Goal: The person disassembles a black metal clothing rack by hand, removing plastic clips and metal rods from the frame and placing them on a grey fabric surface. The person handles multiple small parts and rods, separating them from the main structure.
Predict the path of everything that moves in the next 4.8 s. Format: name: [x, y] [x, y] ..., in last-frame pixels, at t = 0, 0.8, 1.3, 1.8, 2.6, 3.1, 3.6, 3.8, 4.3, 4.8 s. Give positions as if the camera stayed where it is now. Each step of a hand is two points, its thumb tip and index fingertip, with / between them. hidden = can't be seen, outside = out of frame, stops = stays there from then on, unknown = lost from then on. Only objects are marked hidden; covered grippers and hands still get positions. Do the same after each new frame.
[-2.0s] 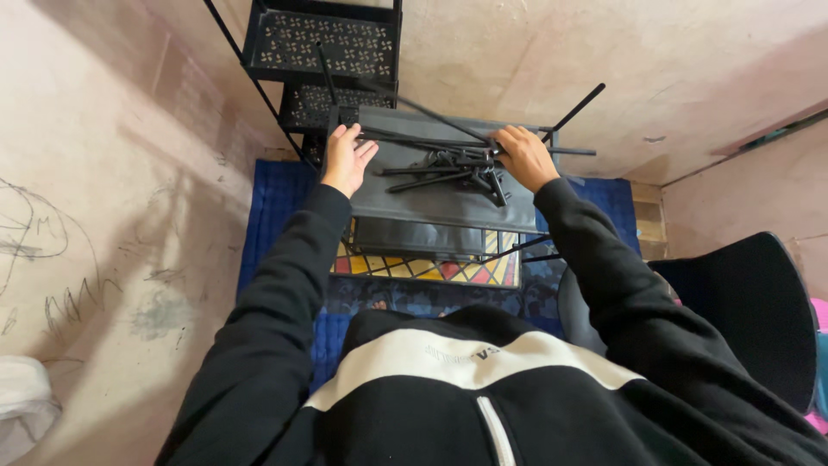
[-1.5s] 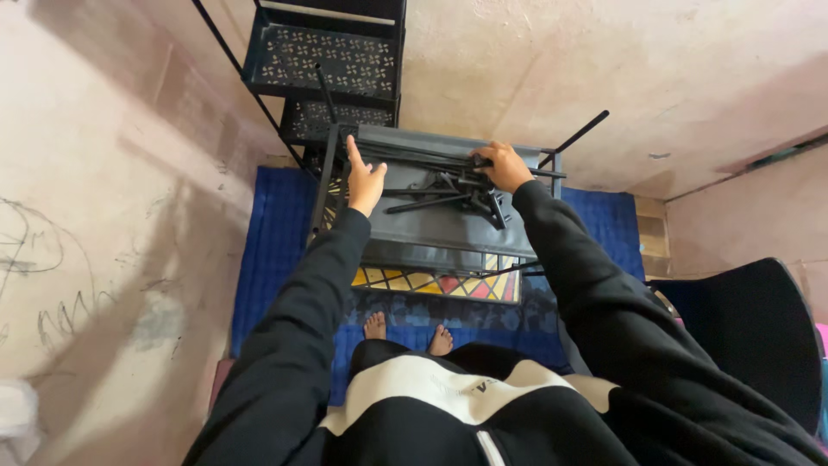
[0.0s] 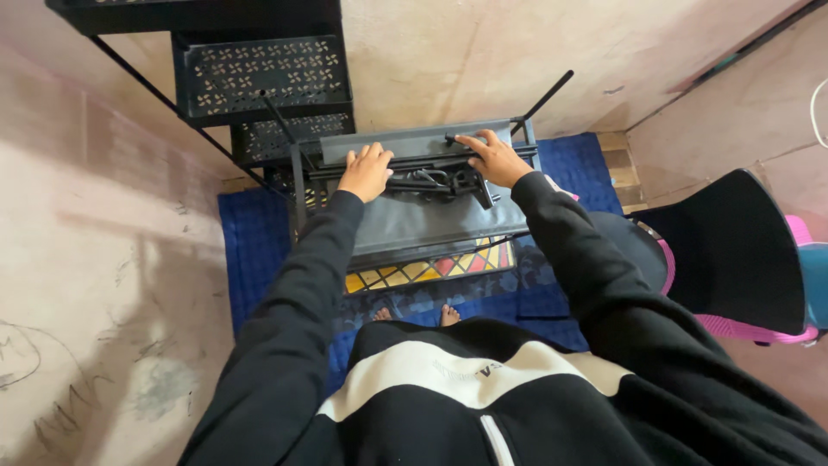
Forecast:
short black rod: [545, 100] [545, 100] [545, 100] [545, 100] [528, 111] [541, 89] [510, 115] [452, 135] [434, 206] [429, 204]
left hand: [396, 175]/[393, 157] [388, 170]/[387, 155] [381, 177]/[381, 158] [403, 174]/[400, 148] [521, 123]/[528, 110] [522, 120]/[525, 114] [464, 131]/[479, 127] [413, 145]/[426, 137] [401, 217]/[409, 204] [382, 198]/[385, 190]
right hand: [466, 164]/[455, 135] [477, 175]/[437, 142] [469, 191]/[442, 145] [508, 169]/[511, 143] [563, 63]/[550, 91] [587, 26]/[598, 63] [572, 69]/[553, 79] [501, 123]/[499, 120] [463, 209]/[462, 199] [460, 218]/[457, 213]

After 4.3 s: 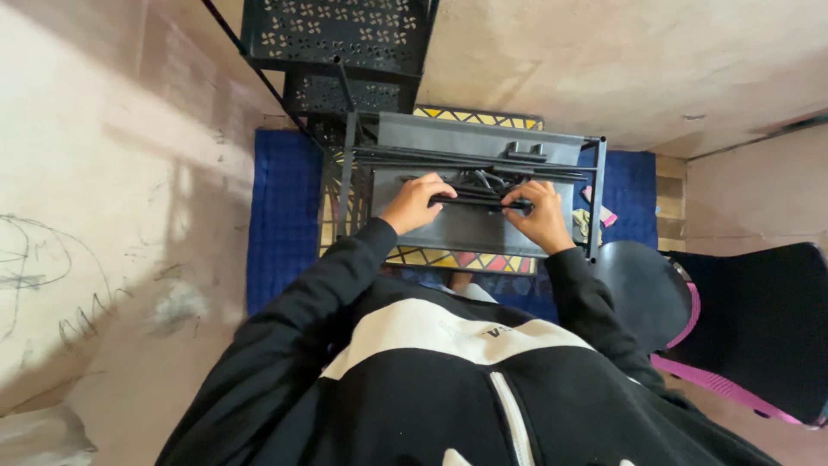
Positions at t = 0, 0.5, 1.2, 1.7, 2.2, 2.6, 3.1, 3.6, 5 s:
short black rod: [345, 84] [345, 84] [335, 69] [330, 66] [331, 53] [335, 57] [338, 61] [371, 91] hidden
left hand: [440, 206]/[452, 195] [428, 184]/[434, 177] [374, 105]/[367, 88] [367, 100]/[359, 82] [365, 99]/[357, 80] [366, 97]/[359, 80] [365, 102]/[358, 84] [371, 100]/[364, 87] [390, 214]/[403, 201]
right hand: [506, 214]/[507, 204] [501, 223]/[499, 217] [328, 22]/[333, 53] [324, 26]/[352, 59] [323, 41]/[341, 41] [332, 50]/[338, 43] [335, 48]/[344, 36] [389, 81]/[401, 73] [389, 206]/[389, 199]

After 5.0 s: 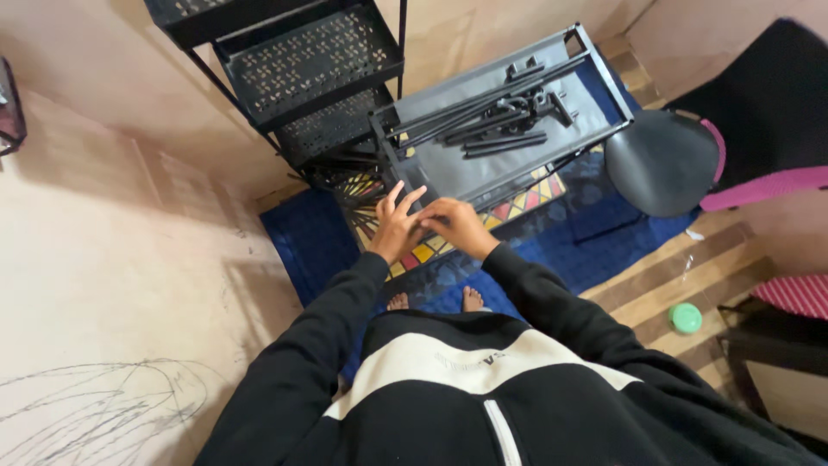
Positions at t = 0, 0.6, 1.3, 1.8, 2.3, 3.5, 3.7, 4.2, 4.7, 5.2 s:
bundle of long black rods: [485, 101] [485, 101] [485, 101] [485, 101] [468, 124] [461, 123] [460, 118] [463, 85] [477, 114] [484, 117]
bunch of black plastic connectors: [533, 105] [533, 105] [533, 105] [533, 105] [533, 105] [533, 105] [533, 105] [520, 132] [509, 133] [516, 139]
left hand: [426, 228]/[432, 210] [450, 214]/[446, 213] [610, 161]/[618, 152] [496, 193]/[484, 123] [466, 180]/[451, 123] [447, 142]/[440, 126] [440, 141]/[431, 125] [456, 152]/[431, 155] [459, 187]/[438, 159] [458, 175]/[446, 162]
right hand: [426, 222]/[423, 216] [506, 205]/[503, 199] [628, 155]/[623, 150] [561, 113]/[552, 98] [527, 111]/[505, 93] [559, 98]/[547, 84] [584, 73]/[578, 58] [539, 144]/[552, 123] [511, 181]/[494, 115] [511, 179]/[501, 129]

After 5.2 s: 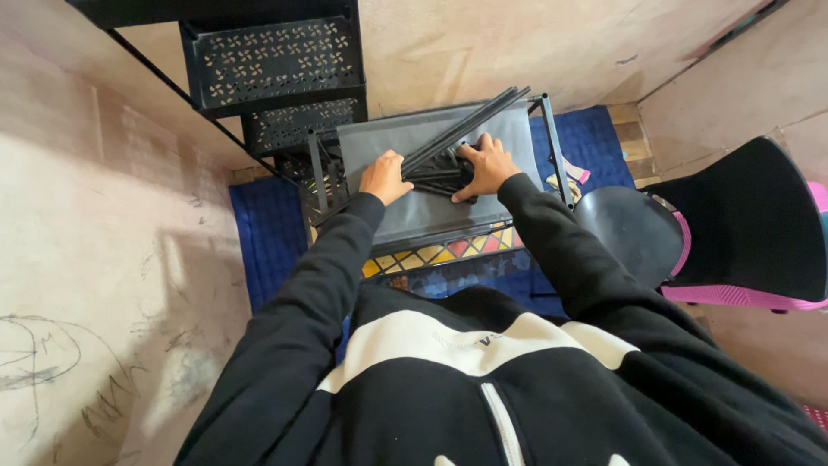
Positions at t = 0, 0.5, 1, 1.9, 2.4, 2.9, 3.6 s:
bundle of long black rods: [446, 137] [454, 122] [456, 141] [468, 160] [462, 153] [466, 116] [453, 93]
bunch of black plastic connectors: [468, 164] [493, 150] [521, 155] [525, 171] [514, 159] [507, 161] [498, 156]
bunch of short black rods: [431, 183] [431, 183] [431, 183] [431, 183] [454, 164] [455, 127] [447, 119]
left hand: [409, 186]/[400, 171] [408, 163]/[402, 143] [445, 154]/[431, 146] [435, 195]/[438, 162] [435, 184]/[449, 139] [452, 150]/[444, 123] [454, 134]/[456, 129]
right hand: [457, 202]/[459, 152] [477, 160]/[499, 129] [507, 148]/[519, 143] [509, 162]/[529, 157] [493, 166]/[530, 152] [494, 157]/[516, 151] [487, 155]/[496, 152]

